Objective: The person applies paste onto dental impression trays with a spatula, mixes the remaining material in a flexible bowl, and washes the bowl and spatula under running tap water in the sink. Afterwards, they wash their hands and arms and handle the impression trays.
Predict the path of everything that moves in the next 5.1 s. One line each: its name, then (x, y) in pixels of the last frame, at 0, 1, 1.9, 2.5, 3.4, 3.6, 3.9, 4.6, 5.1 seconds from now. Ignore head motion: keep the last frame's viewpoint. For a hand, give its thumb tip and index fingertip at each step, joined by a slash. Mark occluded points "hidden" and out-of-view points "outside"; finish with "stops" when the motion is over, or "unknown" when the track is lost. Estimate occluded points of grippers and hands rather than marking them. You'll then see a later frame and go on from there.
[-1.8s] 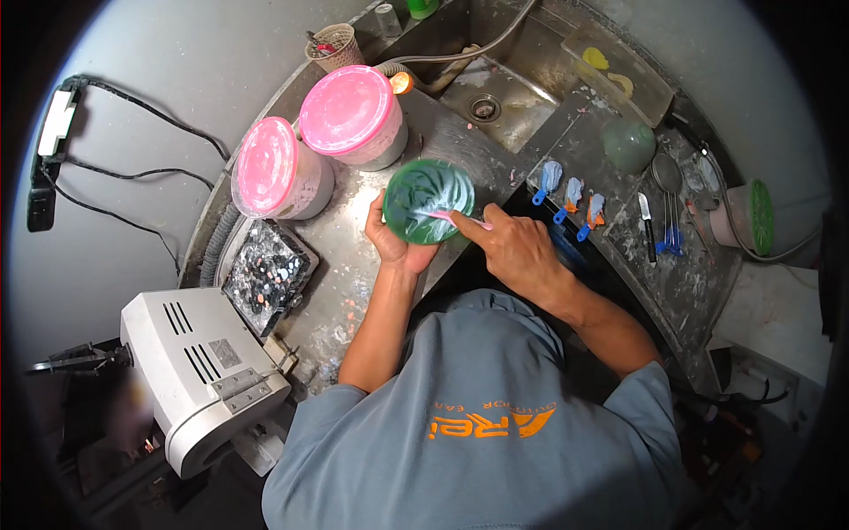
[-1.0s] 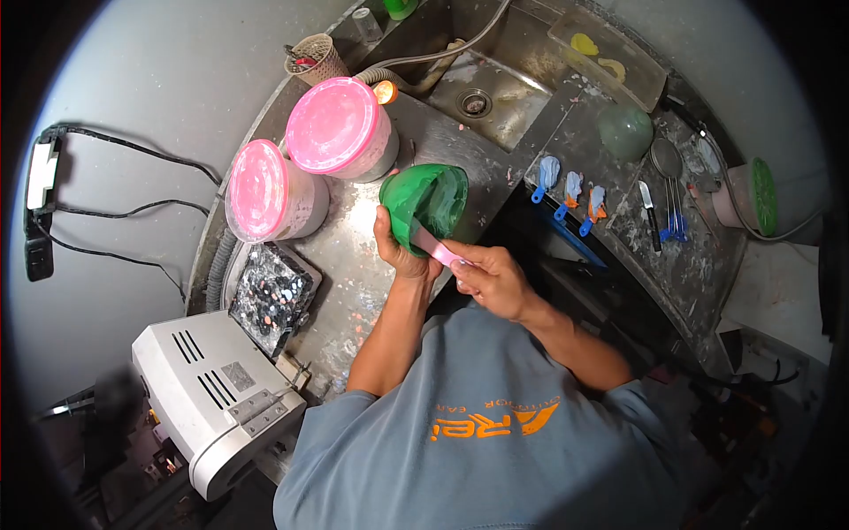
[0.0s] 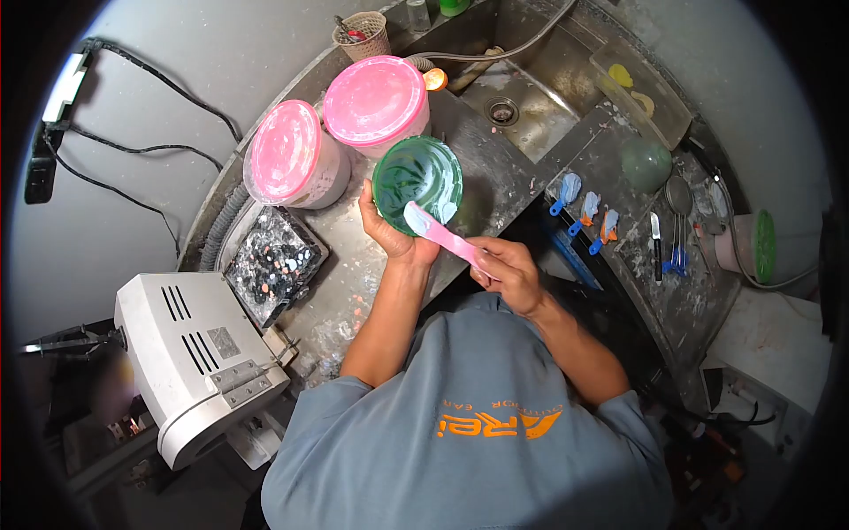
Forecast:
green flexible mixing bowl: (417, 184) (439, 195) (444, 208) (427, 212) (437, 215) (441, 215) (445, 215) (449, 213) (433, 214)
pink plastic spatula: (448, 240) (473, 243) (619, 248) (616, 250) (617, 239) (618, 240) (621, 238) (541, 233) (462, 216)
left hand: (362, 184)/(402, 156) (399, 176)/(422, 165) (407, 191)/(434, 180) (391, 197)/(414, 186) (398, 196)/(425, 189) (401, 195)/(434, 185) (404, 194)/(440, 186) (400, 202)/(440, 187) (378, 198)/(423, 176)
right hand: (480, 252)/(461, 245) (494, 256)/(484, 247) (614, 269)/(626, 254) (610, 273)/(622, 256) (612, 270)/(624, 253) (615, 267)/(626, 249) (614, 269)/(627, 252) (557, 257)/(557, 234) (498, 255)/(477, 225)

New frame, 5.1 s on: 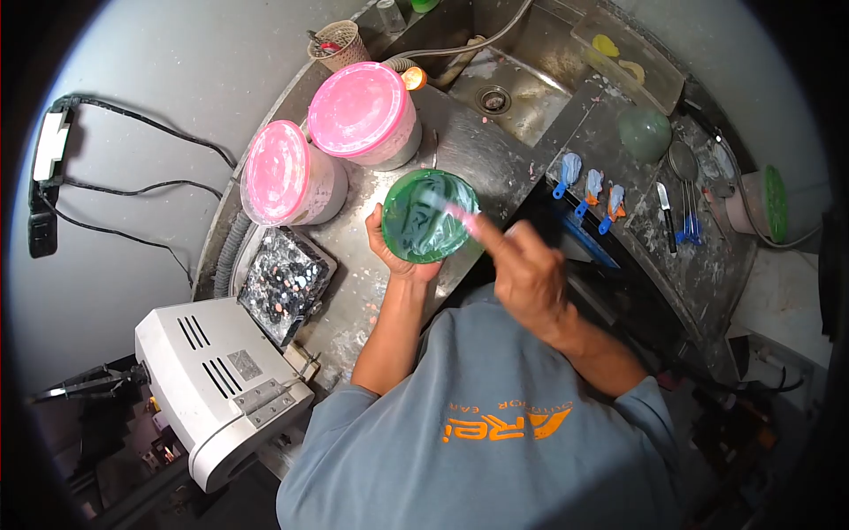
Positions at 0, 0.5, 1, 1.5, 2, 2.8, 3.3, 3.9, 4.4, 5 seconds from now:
green flexible mixing bowl: (430, 215) (433, 201) (432, 206) (447, 200) (445, 187) (430, 176) (404, 167) (407, 173) (453, 186) (454, 172)
pink plastic spatula: (458, 213) (445, 226) (472, 189) (473, 199) (458, 242) (484, 187) (495, 210) (494, 223) (484, 213) (505, 237)
left hand: (372, 207)/(415, 178) (378, 199)/(421, 168) (376, 194)/(422, 173) (386, 199)/(432, 163) (392, 192)/(422, 140) (370, 175)/(415, 142) (349, 172)/(390, 139) (351, 177)/(389, 143) (417, 156)/(446, 154) (415, 152)/(445, 144)
right hand: (500, 249)/(474, 221) (492, 251)/(460, 225) (515, 226)/(487, 195) (509, 240)/(489, 204) (480, 260)/(459, 239) (513, 224)/(498, 190) (535, 242)/(506, 212) (523, 236)/(505, 226) (519, 232)/(504, 209) (529, 246)/(516, 239)

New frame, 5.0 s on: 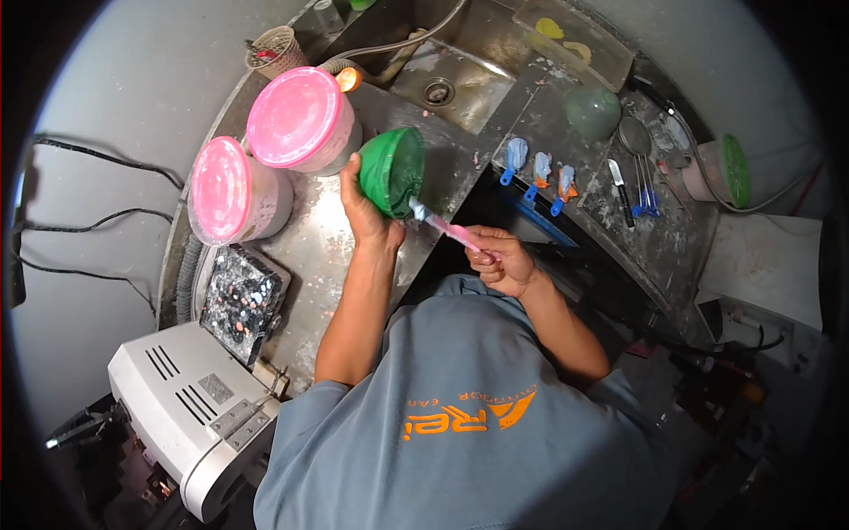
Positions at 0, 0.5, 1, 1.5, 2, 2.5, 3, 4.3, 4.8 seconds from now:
green flexible mixing bowl: (393, 171) (384, 194) (378, 199) (386, 197) (406, 185) (414, 188) (408, 160) (424, 47) (428, 50)
pink plastic spatula: (452, 231) (535, 168) (529, 168) (524, 173) (437, 208) (450, 207) (445, 175) (458, 40) (449, 51)
left hand: (351, 156)/(382, 144) (340, 184)/(375, 168) (334, 190)/(367, 174) (345, 192)/(377, 171) (364, 181)/(395, 157) (369, 185)/(402, 158) (367, 156)/(395, 132) (398, 53)/(417, 37) (409, 62)/(420, 47)
right hand: (478, 237)/(464, 231) (546, 191)/(547, 173) (540, 197)/(544, 175) (528, 203)/(531, 175) (475, 191)/(472, 146) outside outside (470, 58)/(471, 46) (445, 58)/(440, 56)

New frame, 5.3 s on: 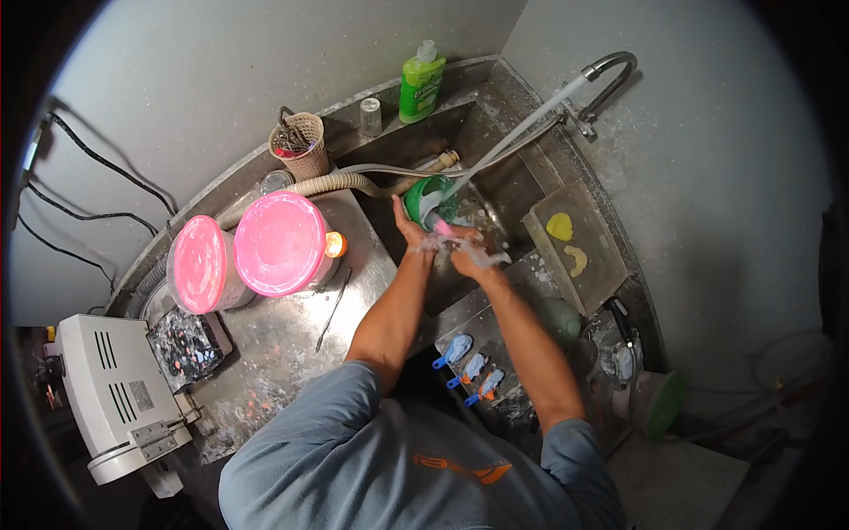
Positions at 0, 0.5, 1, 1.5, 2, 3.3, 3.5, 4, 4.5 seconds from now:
green flexible mixing bowl: (430, 201) (441, 207) (439, 202) (439, 209) (446, 209) (440, 212) (443, 215) (447, 221) (443, 207)
pink plastic spatula: (442, 227) (433, 229) (458, 215) (449, 232) (444, 215) (450, 239) (468, 214) (469, 221) (442, 219)
left hand: (398, 197)/(422, 190) (402, 208)/(429, 203) (407, 195)/(433, 189) (406, 209)/(429, 200) (415, 208)/(437, 201) (414, 202)/(439, 200) (412, 205)/(438, 202) (421, 206)/(445, 207) (417, 206)/(442, 201)
right hand: (446, 243)/(443, 229) (442, 243)/(439, 232) (472, 240)/(469, 230) (457, 247)/(459, 240) (444, 226)/(444, 224) (464, 249)/(454, 240) (491, 233)/(478, 216) (496, 229)/(479, 218) (447, 228)/(446, 222)

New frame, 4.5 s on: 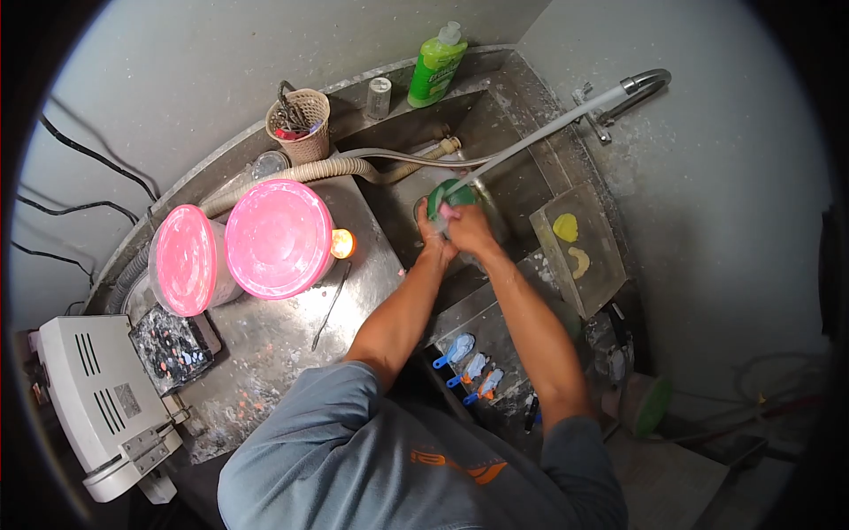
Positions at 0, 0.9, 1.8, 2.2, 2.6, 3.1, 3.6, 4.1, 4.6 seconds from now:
green flexible mixing bowl: (450, 200) (433, 207) (442, 205) (436, 216) (443, 195) (413, 193) (434, 201) (438, 194) (445, 216)
pink plastic spatula: (448, 212) (454, 204) (457, 229) (467, 236) (449, 227) (449, 186) (450, 172) (442, 218) (489, 184)
left hand: (423, 197)/(448, 193) (409, 204)/(423, 198) (425, 194)/(439, 194) (433, 208)/(413, 222) (409, 195)/(433, 184) (414, 184)/(399, 199) (407, 202)/(431, 187) (409, 200)/(430, 187) (428, 200)/(434, 213)
right hand: (454, 222)/(452, 216) (464, 210)/(459, 209) (463, 235)/(462, 232) (479, 244)/(478, 238) (454, 236)/(452, 224) (455, 194)/(454, 196) (456, 187)/(453, 185) (457, 226)/(454, 223) (510, 193)/(506, 183)

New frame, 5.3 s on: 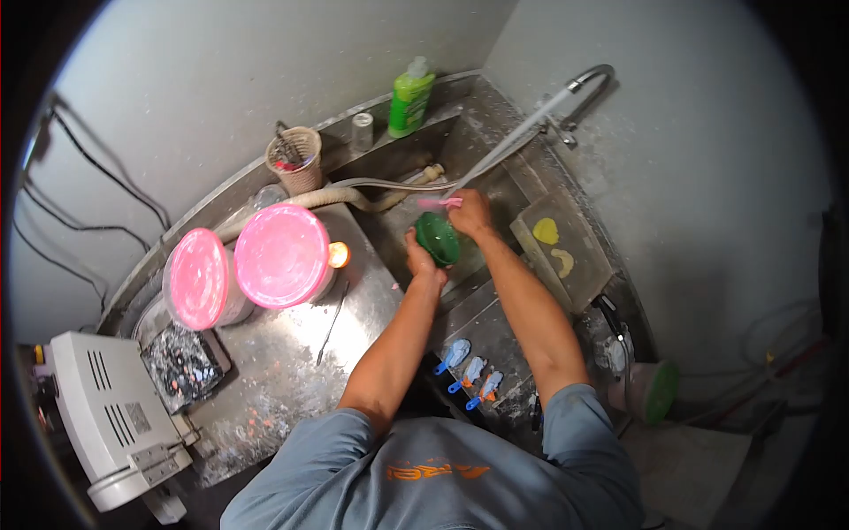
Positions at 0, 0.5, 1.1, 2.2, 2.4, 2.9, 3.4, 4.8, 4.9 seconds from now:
green flexible mixing bowl: (436, 238) (435, 228) (425, 233) (467, 254) (487, 263) (575, 319) (583, 349) (564, 327) (564, 327)
pink plastic spatula: (442, 203) (535, 169) (559, 131) (606, 406) (593, 423) (589, 428) (575, 439) (372, 136) (325, 132)
left hand: (413, 226)/(432, 225) (426, 206)/(418, 229) (442, 232)/(404, 212) (470, 249)/(439, 220) (478, 239)/(474, 228) (569, 319)/(557, 273) (563, 352)/(587, 317) (363, 367)/(357, 355) (344, 375)/(337, 363)
right hand: (451, 204)/(448, 200) (552, 168)/(547, 165) (569, 133)/(567, 125) (616, 427)/(613, 419) (599, 443)/(599, 434) (587, 448)/(590, 441) (573, 455)/(577, 449) (384, 129)/(390, 125) (331, 121)/(338, 115)

